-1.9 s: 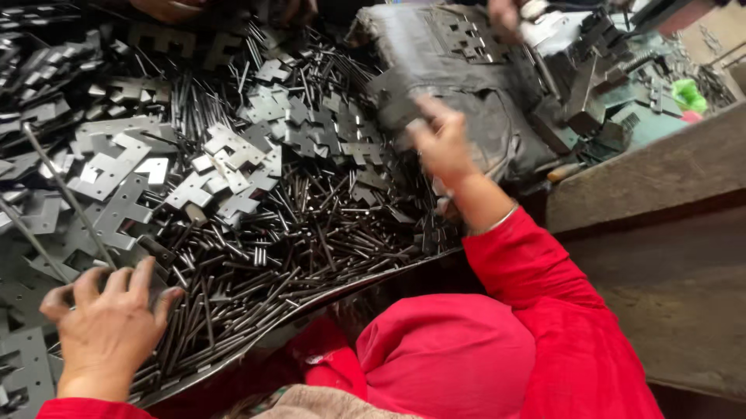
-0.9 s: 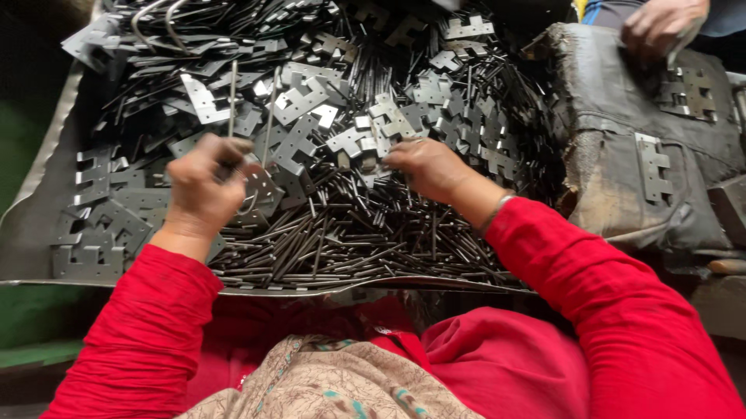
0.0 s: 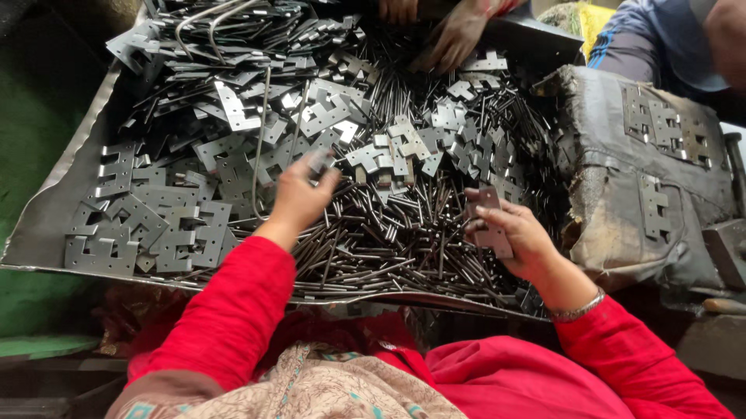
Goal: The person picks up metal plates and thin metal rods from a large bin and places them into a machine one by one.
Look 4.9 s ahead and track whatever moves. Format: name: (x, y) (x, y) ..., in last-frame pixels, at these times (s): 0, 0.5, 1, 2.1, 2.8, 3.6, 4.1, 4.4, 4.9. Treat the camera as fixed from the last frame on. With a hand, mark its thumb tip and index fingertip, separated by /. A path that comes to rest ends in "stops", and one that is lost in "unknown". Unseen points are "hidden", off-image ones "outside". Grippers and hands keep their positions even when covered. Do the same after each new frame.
U-shaped bent metal rod: (277, 151) (277, 151) (277, 151) (277, 151) (277, 151) (277, 151) (275, 135) (232, 157) (143, 202)
notched steel hinge plate: (317, 163) (340, 205) (462, 183) (659, 214) (659, 214) (659, 214) hidden hidden hidden
notched steel hinge plate: (490, 221) (477, 215) (472, 200) (660, 217) (660, 217) (660, 217) hidden hidden hidden
notched steel hinge plate: hidden hidden hidden (280, 146) (332, 180) (490, 173) (585, 175) (616, 185) (671, 204)
notched steel hinge plate: hidden hidden hidden (410, 137) (482, 196) (493, 187) (582, 184) (615, 192) (672, 207)
left hand: (333, 179)/(330, 158) (350, 177)/(359, 178) (406, 201)/(398, 180) (275, 149)/(276, 121) (335, 184)/(339, 173) (329, 221)/(302, 177) (249, 177)/(244, 181) (218, 201)/(212, 204) (252, 201)/(238, 176)
right hand: (483, 210)/(471, 192) (474, 221)/(479, 186) (492, 209)/(485, 181) (410, 177)/(400, 160) (483, 172)/(472, 167) (497, 194)/(494, 160) (542, 203)/(554, 165) (617, 203)/(643, 157) (540, 175)/(544, 149)

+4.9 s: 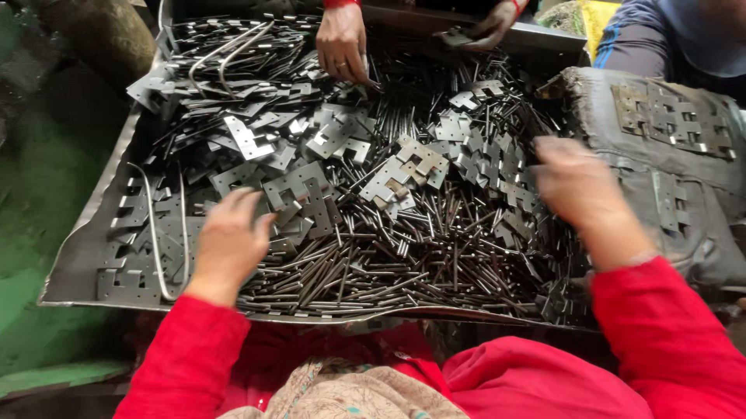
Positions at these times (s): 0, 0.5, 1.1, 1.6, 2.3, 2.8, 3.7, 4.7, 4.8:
notched steel hinge plate: hidden hidden (287, 200) (331, 154) (321, 152) (443, 183) (676, 168) stops
notched steel hinge plate: hidden (383, 185) (441, 195) (470, 216) (483, 208) (449, 191) (678, 170) stops
shiny steel hinge plate: hidden hidden hidden hidden hidden hidden (333, 198) (363, 212) (333, 194)
rusty hinge plate: hidden hidden (404, 194) (404, 194) (404, 194) (403, 195) (402, 198) (400, 266) (400, 266)
left hand: (265, 219)/(250, 196) (330, 193)/(313, 177) (292, 207)/(301, 207) (343, 168)/(336, 160) (311, 148)/(316, 146) (413, 224)/(418, 202) (292, 161)/(330, 153) (364, 210)/(369, 204) (339, 190)/(344, 187)
right hand: (543, 171)/(544, 145) (389, 209)/(386, 179) (450, 200)/(438, 170) (475, 212)/(448, 197) (479, 220)/(473, 195) (446, 220)/(437, 191) (439, 200)/(407, 174) (423, 174)/(436, 148) (428, 173)/(436, 152)

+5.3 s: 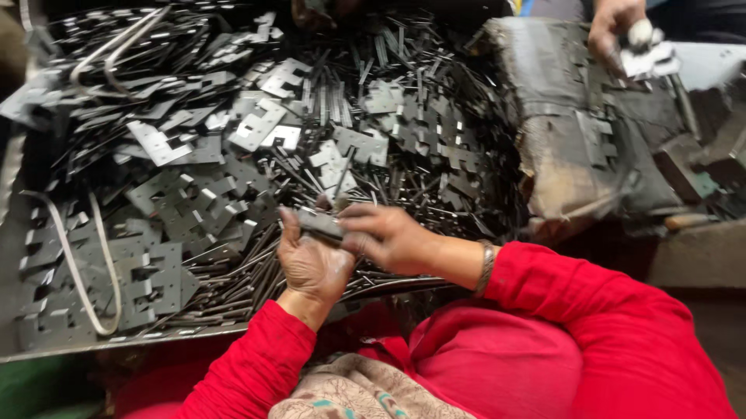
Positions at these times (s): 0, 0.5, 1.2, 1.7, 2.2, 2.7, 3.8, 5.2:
shiny steel hinge plate: (318, 223) (562, 100) (584, 140) (584, 140) (584, 140) hidden hidden hidden
rusty hinge plate: (349, 251) (353, 236) (331, 240) (256, 243) (287, 227) (337, 269) (586, 132) (625, 146)
notched steel hinge plate: hidden hidden hidden hidden (354, 142) (335, 258) (593, 135) (627, 149)
left hand: (284, 205)/(323, 193) (349, 260)/(338, 218) (325, 250)/(318, 227) (221, 209)/(254, 196) (295, 213)/(285, 181) (312, 238)/(345, 221) (262, 208)/(253, 202) (301, 179)/(300, 174)
right hand: (349, 238)/(338, 215) (558, 124)/(565, 99) (361, 169)/(338, 166) (337, 177)/(336, 170) (363, 151)/(364, 129) (373, 254)/(346, 251) (546, 142)/(554, 122) (445, 165)/(444, 146)

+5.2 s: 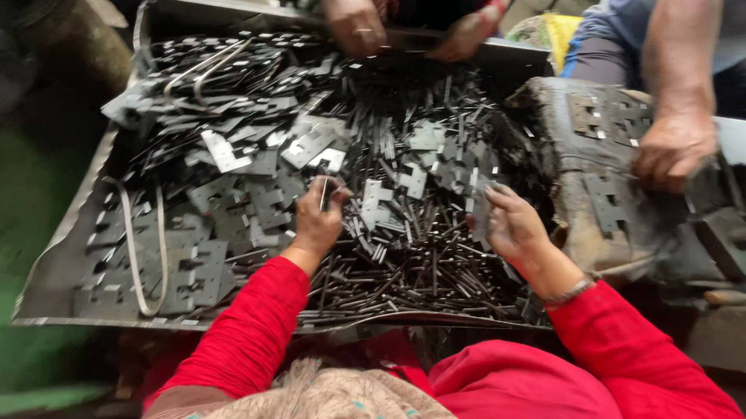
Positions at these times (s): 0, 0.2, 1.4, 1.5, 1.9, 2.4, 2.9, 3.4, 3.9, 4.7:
notched steel hinge plate: (326, 193) (359, 235) (618, 185) stops
notched steel hinge plate: (480, 209) (445, 222) (623, 191) stops
notched steel hinge plate: hidden hidden (339, 204) (344, 218) (384, 225) (345, 209) (416, 208) (684, 178) (680, 197) (680, 197)
notched steel hinge plate: hidden hidden hidden hidden (428, 153) (456, 191) (429, 215) (687, 181) (682, 199) (682, 199)
notched steel hinge plate: hidden hidden hidden hidden hidden hidden hidden hidden (307, 232) (294, 192)
shiny steel hinge plate: (377, 204) (377, 204) (377, 204) (377, 204) (377, 204) (377, 204) (377, 204) (377, 204) (377, 204) (451, 209)
left hand: (340, 194)/(340, 189) (347, 208)/(356, 207) (329, 211)/(331, 211) (320, 201)/(332, 199) (363, 225)/(376, 209) (352, 192)/(365, 193) (402, 230)/(406, 209) (309, 221)/(311, 192) (314, 243)/(313, 229) (311, 193)/(304, 159)
right hand: (477, 199)/(478, 182) (450, 225)/(447, 185) (517, 182)/(510, 163) (465, 186)/(440, 166) (422, 185)/(421, 184) (471, 188)/(469, 175) (424, 236)/(413, 208) (672, 198)/(699, 172) (419, 204)/(394, 187) (452, 202)/(446, 202)

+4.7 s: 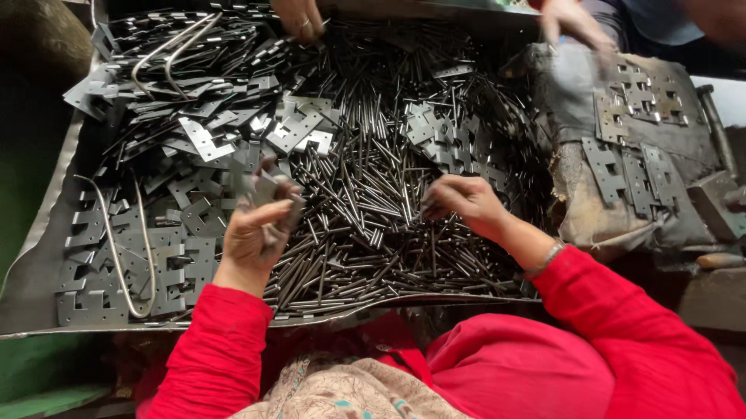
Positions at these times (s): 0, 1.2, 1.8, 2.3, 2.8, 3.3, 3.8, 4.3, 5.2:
notched steel hinge plate: (266, 200) (419, 176) (635, 145) hidden hidden hidden hidden hidden hidden
shiny steel hinge plate: (434, 206) (434, 187) (645, 146) hidden hidden hidden hidden hidden hidden
notched steel hinge plate: hidden hidden hidden (290, 198) (321, 210) (365, 250) (333, 241) (377, 214) (647, 130)
notched steel hinge plate: hidden hidden hidden hidden hidden (462, 193) (418, 200) (383, 210) (650, 130)
brownish hinge plate: hidden hidden hidden hidden hidden (441, 222) (397, 237) stops
left hand: (284, 200)/(274, 165) (369, 215)/(373, 200) (310, 209)/(307, 198) (284, 187)/(274, 174) (328, 207)/(333, 192) (365, 242)/(371, 230) (334, 217)/(337, 206) (380, 219)/(376, 207) (323, 230)/(327, 222)
right hand: (434, 198)/(428, 198) (446, 199)/(434, 180) (652, 160)/(652, 133) (596, 159)/(608, 148) (481, 214)/(472, 198) (480, 185)/(475, 176) (441, 211)/(434, 197) (402, 228)/(389, 197) (612, 137)/(616, 136)

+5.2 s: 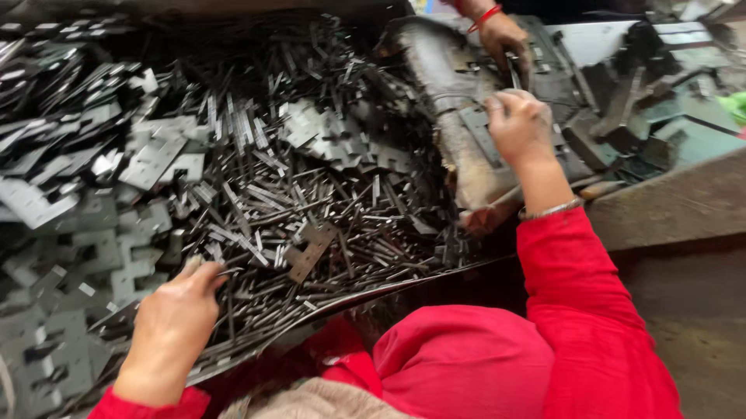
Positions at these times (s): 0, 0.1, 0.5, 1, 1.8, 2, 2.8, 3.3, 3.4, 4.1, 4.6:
brownish hinge plate: (311, 250) (311, 250) (304, 250) (354, 192) (329, 206) (428, 124) hidden hidden hidden hidden hidden
notched steel hinge plate: hidden hidden (197, 285) (272, 269) (317, 202) (423, 110) hidden hidden hidden hidden hidden
notched steel hinge plate: hidden hidden hidden hidden hidden hidden (174, 242) (153, 229) (155, 245) (216, 194) (270, 233)
notched steel hinge plate: hidden hidden hidden hidden hidden hidden hidden (380, 153) (379, 144) (372, 190) (287, 238)
left hand: (213, 276)/(217, 264) (222, 274)/(225, 265) (170, 247)/(179, 251) (257, 256)/(269, 240) (266, 242)/(263, 226) (152, 242)/(100, 234) (185, 251)/(171, 229) (171, 265)/(145, 230) (188, 264)/(163, 211) (240, 194)/(246, 188) (269, 225)/(279, 211)
right hand: (486, 106)/(490, 103) (409, 145)/(408, 130) (333, 240)/(303, 230) (366, 197)/(353, 184) (354, 207)/(330, 189) (449, 134)/(439, 115) (387, 154)/(386, 132) (375, 174)/(377, 145) (368, 171)/(370, 143) (375, 191)/(364, 166) (321, 263)/(283, 227)

